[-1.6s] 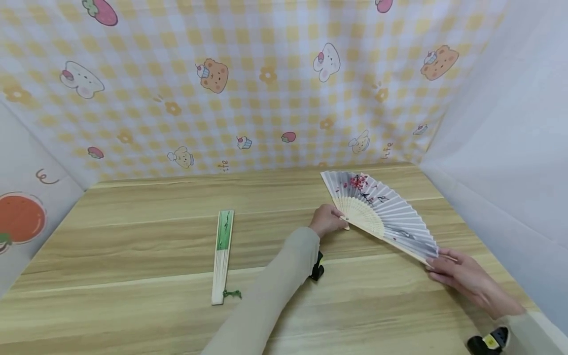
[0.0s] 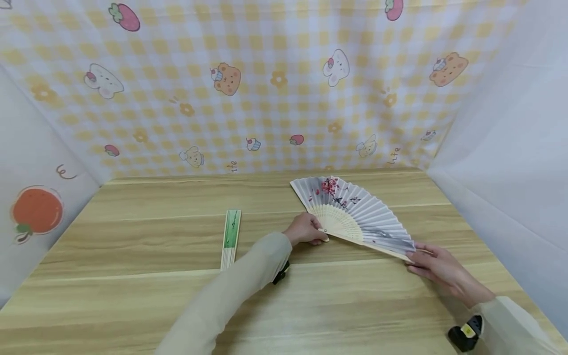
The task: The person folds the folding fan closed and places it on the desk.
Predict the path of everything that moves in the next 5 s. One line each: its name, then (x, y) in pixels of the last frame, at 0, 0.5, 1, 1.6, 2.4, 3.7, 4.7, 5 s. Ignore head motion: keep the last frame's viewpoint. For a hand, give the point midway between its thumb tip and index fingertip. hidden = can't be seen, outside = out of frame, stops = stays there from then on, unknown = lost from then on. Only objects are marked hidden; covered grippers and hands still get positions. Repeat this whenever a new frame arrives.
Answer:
white folding fan with red blossoms: (349, 212) (338, 215) (328, 217) (325, 221) stops
left hand: (321, 238) (312, 241) (303, 246) (303, 254) (288, 226) (269, 199) stops
right hand: (407, 251) (398, 248) (389, 246) stops

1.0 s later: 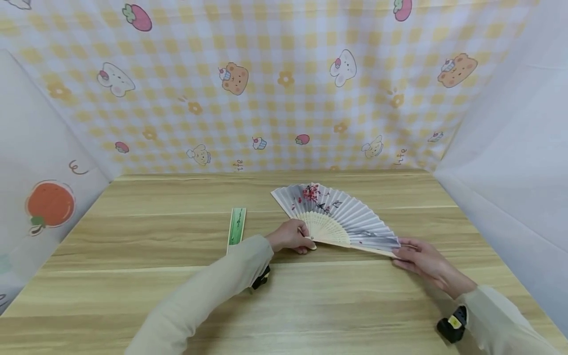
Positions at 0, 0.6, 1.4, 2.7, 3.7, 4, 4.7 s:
left hand: (308, 245) (307, 253) (293, 224) (274, 198) (275, 202) (274, 201) (270, 207)

